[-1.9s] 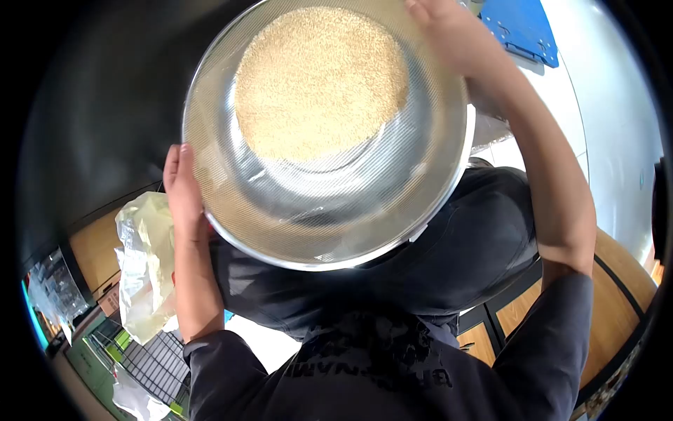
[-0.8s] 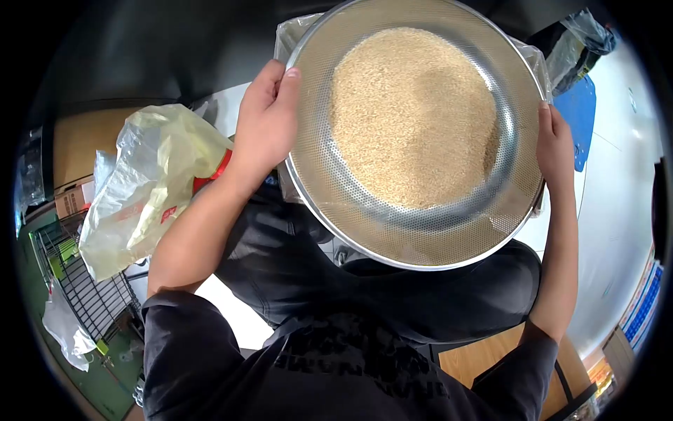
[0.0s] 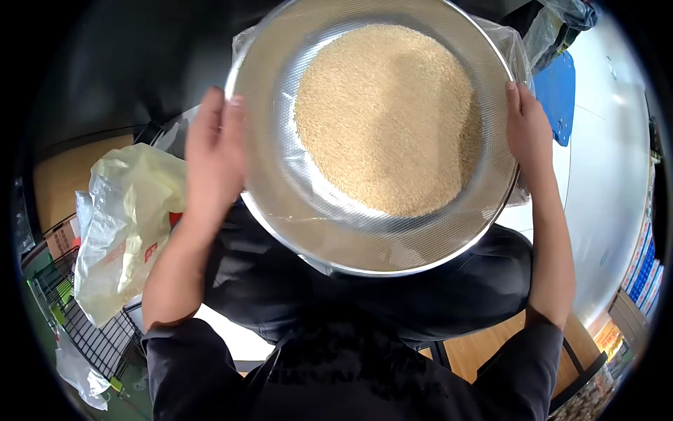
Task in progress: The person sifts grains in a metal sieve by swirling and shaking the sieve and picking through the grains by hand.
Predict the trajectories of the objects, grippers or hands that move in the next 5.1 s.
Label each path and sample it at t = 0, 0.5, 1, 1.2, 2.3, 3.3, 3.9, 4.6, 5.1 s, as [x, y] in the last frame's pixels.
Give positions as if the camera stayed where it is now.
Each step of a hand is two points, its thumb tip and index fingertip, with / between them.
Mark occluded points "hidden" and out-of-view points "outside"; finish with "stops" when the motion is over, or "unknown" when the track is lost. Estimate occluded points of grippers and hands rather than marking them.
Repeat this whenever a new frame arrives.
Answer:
round metal sieve: [372, 128] [363, 125] [376, 137] [375, 142] [390, 145] [364, 140] [352, 138] [364, 132] [371, 130]
pile of pale grains: [387, 119] [391, 117] [400, 132] [401, 138] [368, 134] [357, 130] [354, 125] [365, 120] [372, 121]
left hand: [232, 96]/[234, 121] [222, 81]/[220, 109] [231, 88]/[232, 108] [234, 87]/[236, 105] [248, 86]/[247, 102] [225, 88]/[223, 102] [221, 94]/[220, 109] [244, 86]/[238, 98] [256, 85]/[244, 98]
right hand: [504, 81]/[505, 99] [501, 82]/[501, 101] [520, 91]/[521, 114] [534, 96]/[532, 121] [564, 104]/[558, 129] [515, 89]/[519, 110] [505, 86]/[511, 106] [498, 87]/[507, 105] [498, 89]/[507, 104]

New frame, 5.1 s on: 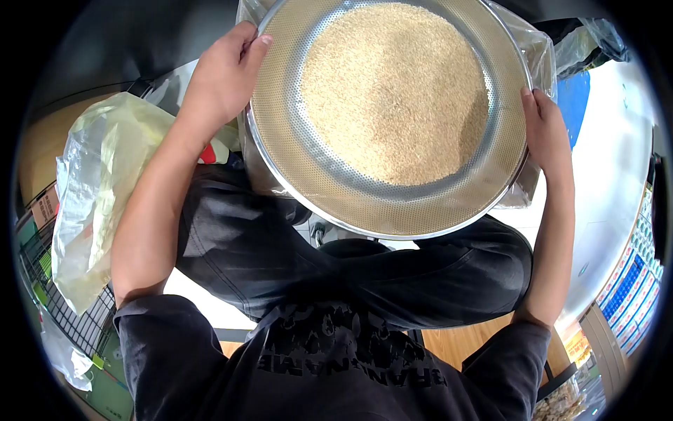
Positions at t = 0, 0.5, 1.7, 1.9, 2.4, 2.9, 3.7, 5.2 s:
round metal sieve: [390, 103] [389, 102] [372, 135] [371, 134] [370, 136] [369, 138] [375, 119] [412, 98]
pile of pale grains: [393, 94] [391, 94] [389, 124] [389, 124] [389, 125] [387, 127] [398, 109] [393, 84]
left hand: [269, 37]/[251, 51] [272, 35]/[256, 46] [284, 36]/[272, 49] [285, 36]/[274, 46] [288, 36]/[280, 46] [287, 38]/[279, 49] [273, 28]/[263, 43] [284, 29]/[268, 36]
right hand: [524, 88]/[527, 105] [519, 90]/[523, 103] [404, 173]/[404, 171] [403, 168]/[403, 167] [402, 166]/[403, 163] [402, 170]/[402, 169] [416, 155]/[418, 151] [540, 86]/[539, 97]

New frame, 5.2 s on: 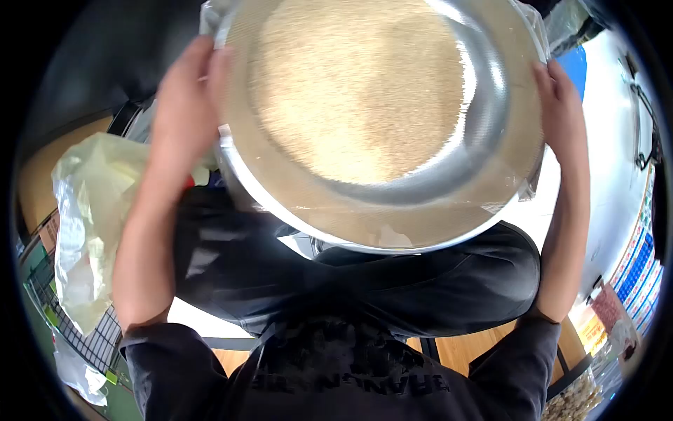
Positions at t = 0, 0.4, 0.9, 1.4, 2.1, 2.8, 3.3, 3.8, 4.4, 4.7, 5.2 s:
round metal sieve: [381, 97] [377, 107] [372, 102] [333, 107] [363, 103] [373, 106] [368, 99] [351, 99] [335, 98] [346, 103] [391, 101]
pile of pale grains: [357, 84] [387, 89] [349, 78] [323, 85] [363, 79] [370, 80] [362, 79] [343, 80] [328, 79] [343, 80] [390, 85]
left hand: [230, 47]/[220, 55] [209, 48]/[206, 60] [209, 54]/[199, 64] [181, 61]/[177, 69] [228, 55]/[214, 62] [241, 57]/[227, 63] [244, 62]/[227, 65] [260, 65]/[232, 49] [258, 64]/[224, 57] [256, 65]/[228, 52] [257, 58]/[226, 59]
right hand: [532, 65]/[533, 77] [531, 71]/[535, 85] [518, 66]/[522, 78] [511, 69]/[515, 79] [513, 75]/[522, 88] [521, 71]/[529, 86] [418, 34]/[413, 17] [369, 50]/[367, 41] [369, 49]/[369, 42] [390, 35]/[392, 31] [574, 94]/[563, 86]

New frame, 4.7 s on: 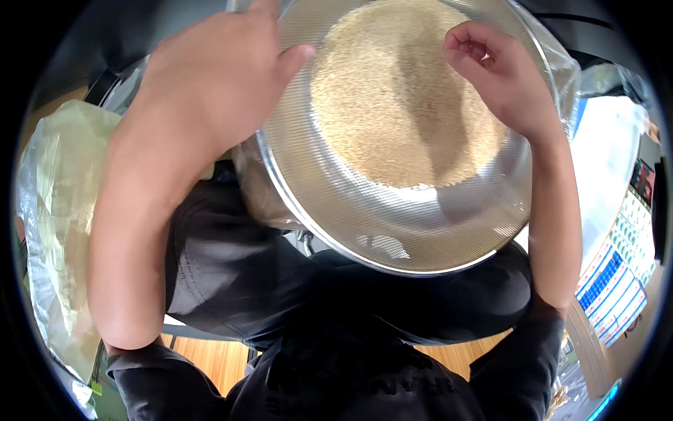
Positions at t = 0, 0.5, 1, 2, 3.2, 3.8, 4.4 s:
round metal sieve: [405, 122] [440, 125] [432, 120] [413, 114] stops
pile of pale grains: [408, 95] [443, 107] [430, 102] [407, 92] [404, 97] [404, 98] [408, 93]
left hand: [303, 47]/[261, 20] [310, 39]/[255, 29] [444, 281]/[452, 232] [436, 262]/[438, 249] stops
right hand: [453, 53]/[452, 49] [587, 147]/[580, 136] [550, 100]/[528, 94] outside/[402, 29] [381, 59]/[391, 48] [381, 58]/[385, 50] [438, 47]/[442, 51]

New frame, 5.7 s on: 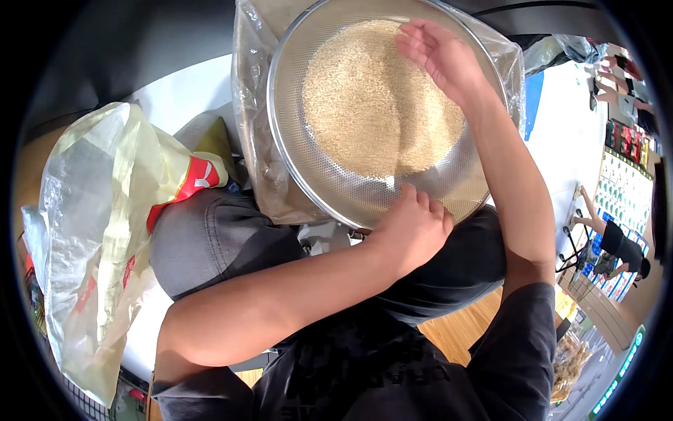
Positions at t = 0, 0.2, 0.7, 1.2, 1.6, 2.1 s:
right hand: [426, 26]/[409, 27] [416, 22]/[398, 21] [349, 72]/[328, 88] [415, 25]/[394, 25] stops

